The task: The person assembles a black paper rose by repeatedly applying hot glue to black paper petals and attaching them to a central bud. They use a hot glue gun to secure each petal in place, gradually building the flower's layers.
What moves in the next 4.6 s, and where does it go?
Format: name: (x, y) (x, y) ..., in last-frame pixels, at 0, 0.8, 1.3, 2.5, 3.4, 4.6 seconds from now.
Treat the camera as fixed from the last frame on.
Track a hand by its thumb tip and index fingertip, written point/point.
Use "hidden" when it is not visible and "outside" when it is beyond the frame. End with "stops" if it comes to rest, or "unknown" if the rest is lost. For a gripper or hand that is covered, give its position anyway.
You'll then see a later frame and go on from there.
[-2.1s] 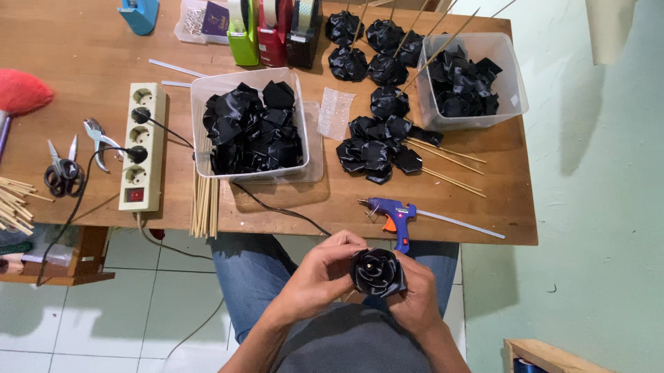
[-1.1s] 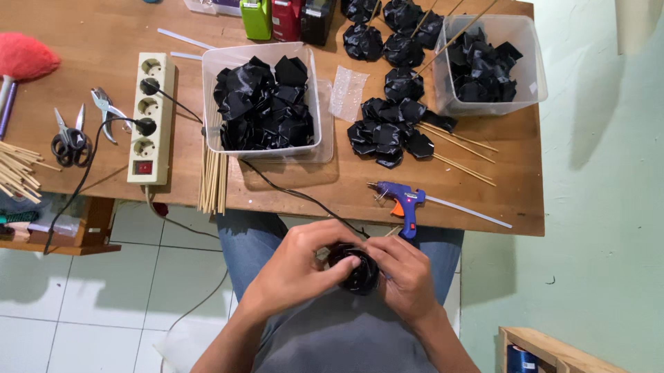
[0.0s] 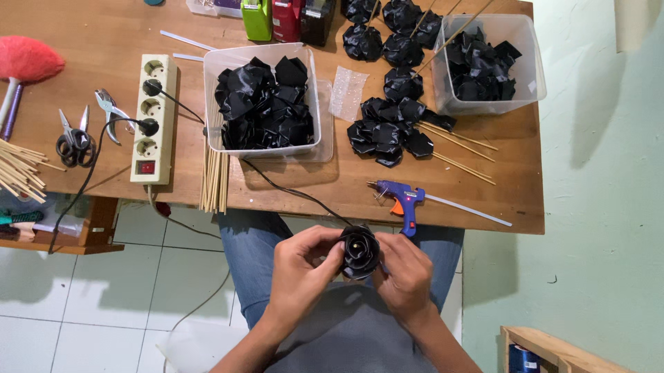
black rose on a wooden stick: (357, 252) (374, 263) (371, 269) (370, 280) (371, 290) (379, 283)
left hand: (343, 245)/(351, 240) (367, 261)/(366, 252) (373, 254)/(380, 253) (376, 271)/(396, 266) (380, 287)/(398, 278) (378, 267)/(386, 279)
right hand: (365, 250)/(368, 244) (375, 261)/(371, 254) (369, 270)/(364, 260) (361, 266)/(362, 251) (363, 273)/(358, 258) (372, 269)/(359, 257)

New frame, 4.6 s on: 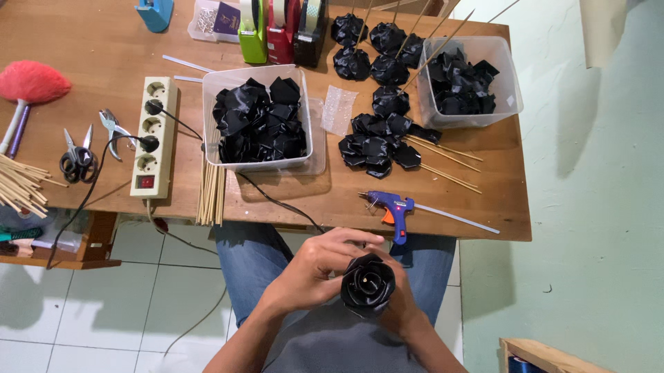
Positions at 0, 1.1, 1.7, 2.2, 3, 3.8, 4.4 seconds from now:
black rose on a wooden stick: (367, 284) (396, 270) (378, 275) (376, 279) (373, 285) (382, 288) (382, 286)
left hand: (366, 268)/(374, 279) (336, 236)/(326, 267) (372, 260)/(379, 263) (372, 269)/(381, 268) (368, 266)/(381, 273) (366, 267)/(379, 275) (353, 261)/(370, 260)
right hand: (361, 272)/(350, 261) (380, 267)/(367, 261) (369, 263)/(358, 257) (363, 267)/(354, 260) (360, 269)/(353, 261) (358, 274)/(353, 265) (357, 275)/(353, 265)

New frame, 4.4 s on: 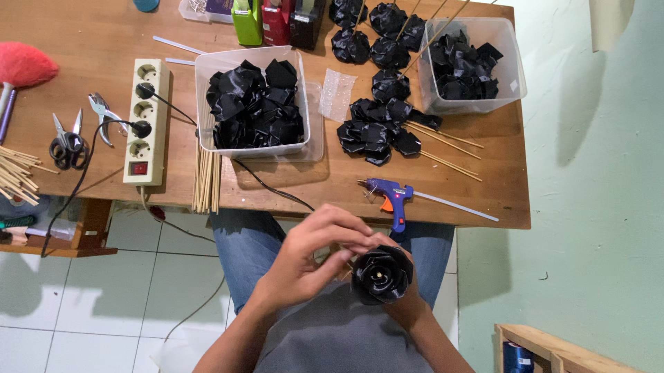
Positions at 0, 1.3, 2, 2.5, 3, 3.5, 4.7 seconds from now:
black rose on a wooden stick: (381, 275) (326, 224) (310, 188) (336, 170) (353, 178) (342, 169) (310, 162)
blue hot glue gun: (392, 193) (392, 193) (392, 193) (392, 193) (392, 193) (392, 193) (379, 221)
black petal: (408, 144) (408, 144) (421, 139) (379, 200) (374, 208) (362, 204) (323, 198)
left hand: (352, 249)/(369, 248) (339, 238)/(349, 232) (317, 210)/(327, 218) (360, 208)/(355, 198) (356, 209)/(362, 211) (354, 199)/(350, 201) (327, 194)/(325, 191)
right hand: (356, 264)/(352, 254) (353, 234)/(347, 226) (431, 145)/(431, 139) (386, 202)/(386, 192) (376, 209)/(382, 187) (390, 206)/(395, 196) (378, 228)/(374, 230)

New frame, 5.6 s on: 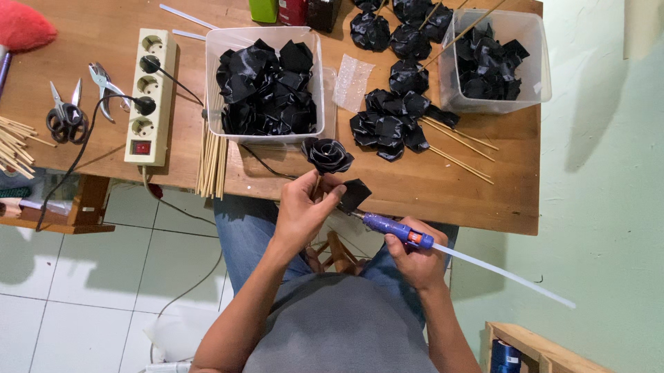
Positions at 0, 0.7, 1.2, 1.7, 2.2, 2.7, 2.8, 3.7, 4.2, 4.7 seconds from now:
black rose on a wooden stick: (327, 155) (348, 169) (370, 205) (433, 221) (481, 218) (391, 242) (384, 240) (379, 246) (364, 253) (368, 248)
blue hot glue gun: (397, 230) (412, 218) (419, 185) stops
black petal: (353, 195) (363, 208) (381, 247) (393, 277) (348, 217) (370, 219) (373, 217) (364, 233) hidden hidden
left hand: (342, 191)/(343, 186) (354, 204)/(353, 200) (374, 233)/(347, 235) (392, 264)/(379, 262) (340, 207)/(340, 203) (362, 212)/(356, 218) (364, 215)/(360, 221) (360, 225)/(356, 232) (370, 236)/(378, 237) (354, 235)/(362, 233)
right hand: (385, 234)/(394, 243) (400, 218)/(411, 239) (424, 198)/(431, 202) (408, 236)/(401, 227) (444, 218)/(437, 213) (391, 249)/(400, 264) (389, 244)/(390, 251) (384, 243)/(386, 242) (372, 252)/(372, 238) (375, 249)/(377, 239)

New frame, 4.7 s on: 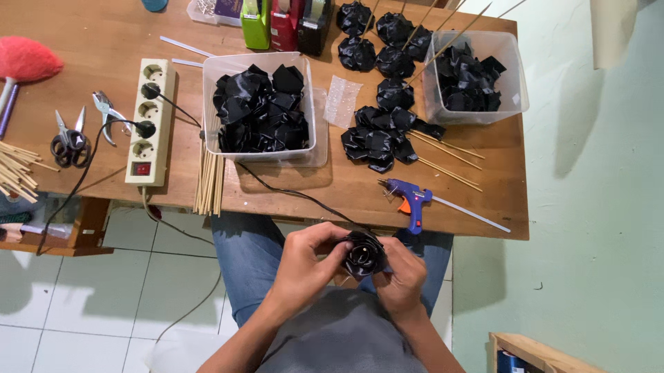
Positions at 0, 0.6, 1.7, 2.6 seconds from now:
black rose on a wooden stick: (362, 255) (335, 223) (322, 194) (332, 187)
black petal: hidden hidden (365, 206) (345, 218)
left hand: (348, 243)/(356, 241) (334, 232)/(342, 229) (348, 217)/(337, 220) (331, 214)/(338, 200)
right hand: (369, 256)/(370, 247) (361, 219)/(357, 218) (375, 201)/(374, 191) (417, 218)/(424, 209)

